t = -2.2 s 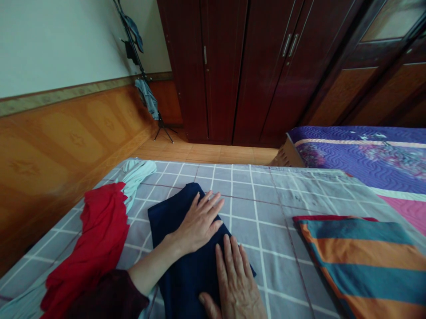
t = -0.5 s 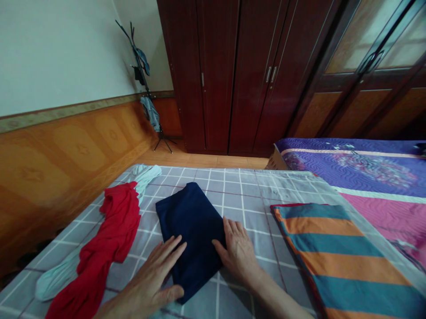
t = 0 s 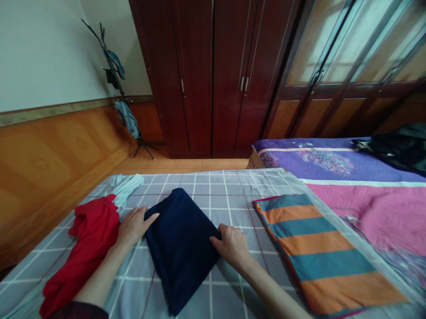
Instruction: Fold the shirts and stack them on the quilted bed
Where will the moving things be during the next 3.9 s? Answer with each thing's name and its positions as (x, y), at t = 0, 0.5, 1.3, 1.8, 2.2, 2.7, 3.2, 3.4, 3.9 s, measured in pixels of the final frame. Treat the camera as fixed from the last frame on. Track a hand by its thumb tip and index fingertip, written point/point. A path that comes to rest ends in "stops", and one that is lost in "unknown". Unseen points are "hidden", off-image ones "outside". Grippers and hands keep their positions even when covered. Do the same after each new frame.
folded navy blue shirt: (182, 242) (179, 238) (298, 252) (315, 249) (318, 253) (319, 256) (309, 249) (310, 249) (315, 246)
left hand: (156, 214)/(149, 209) (159, 212)/(158, 210) (256, 196)/(253, 184) (273, 206)/(276, 200) (272, 199)/(276, 192) (277, 202)/(273, 195) (272, 202)/(272, 194) (270, 201)/(271, 194) (269, 200)/(271, 195)
right hand: (214, 236)/(218, 235) (217, 246)/(214, 246) (379, 274)/(362, 276) (376, 279)/(368, 281) (383, 284)/(385, 302) (336, 222)/(334, 228) (314, 201)/(316, 205) (312, 210)/(316, 203) (335, 304)/(325, 274)

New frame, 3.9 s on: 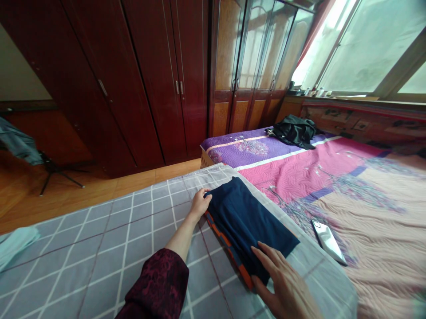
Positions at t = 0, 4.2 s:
folded navy blue shirt: (248, 223) (160, 238)
left hand: (211, 196)/(212, 191) outside
right hand: (260, 269)/(252, 247) (129, 283)/(127, 279)

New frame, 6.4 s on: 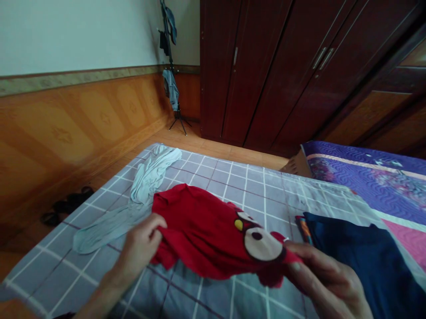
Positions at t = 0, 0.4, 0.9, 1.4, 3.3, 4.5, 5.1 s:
red T-shirt with cartoon eyes: (210, 233) (181, 255) (169, 241) (159, 222) (207, 199) (221, 232) (228, 207)
left hand: (153, 232)/(161, 231) (142, 241)/(145, 238) (160, 272)/(164, 272) (141, 235)/(130, 216) unknown

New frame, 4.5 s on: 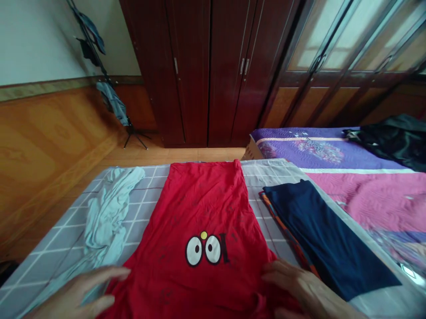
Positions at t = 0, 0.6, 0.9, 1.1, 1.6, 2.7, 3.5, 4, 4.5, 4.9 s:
red T-shirt with cartoon eyes: (203, 235) (210, 211) (205, 215) (206, 216) (201, 216) stops
left hand: (121, 273)/(131, 260) (171, 169)/(171, 170) (169, 169)/(167, 164) (175, 169)/(172, 161) (166, 169)/(161, 165) (161, 163)/(158, 163) unknown
right hand: (276, 286)/(260, 266) (235, 168)/(236, 171) (236, 162)/(236, 163) (228, 166)/(228, 163) (236, 165)/(235, 165) (238, 159)/(237, 161) (239, 163)/(236, 161) (236, 163)/(236, 165) unknown

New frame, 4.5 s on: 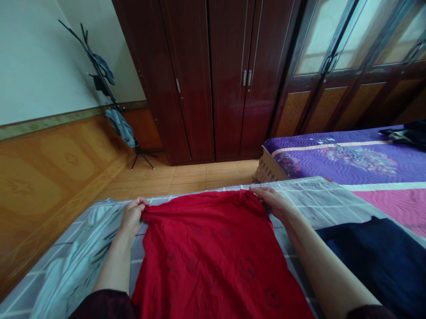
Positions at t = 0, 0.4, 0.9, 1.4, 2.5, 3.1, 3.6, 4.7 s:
red T-shirt with cartoon eyes: (212, 261) (209, 261) (208, 261) (209, 261) (213, 281) (213, 281) (213, 281) (202, 291)
left hand: (145, 208)/(146, 205) (146, 207)/(147, 203) (154, 201)/(154, 197) (150, 197)/(148, 196) outside (161, 265)/(164, 248) (178, 202)/(170, 194) (292, 284)/(293, 258)

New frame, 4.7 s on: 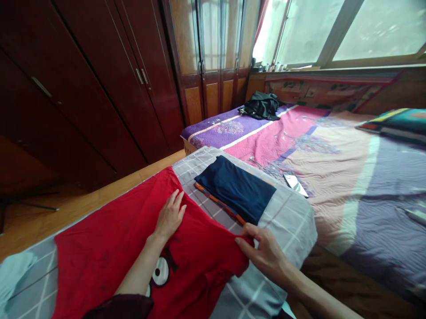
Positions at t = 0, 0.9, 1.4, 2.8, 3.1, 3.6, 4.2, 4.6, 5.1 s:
red T-shirt with cartoon eyes: (143, 253) (145, 250) (143, 252) (145, 259) (146, 267) (148, 272) (146, 269) (136, 274) (134, 269)
left hand: (185, 205)/(185, 193) (181, 188)/(180, 183) (180, 181)/(180, 181) (221, 271)/(216, 259) (224, 315)/(222, 317) outside outside outside outside
right hand: (235, 239)/(238, 246) (237, 262)/(241, 266) unknown

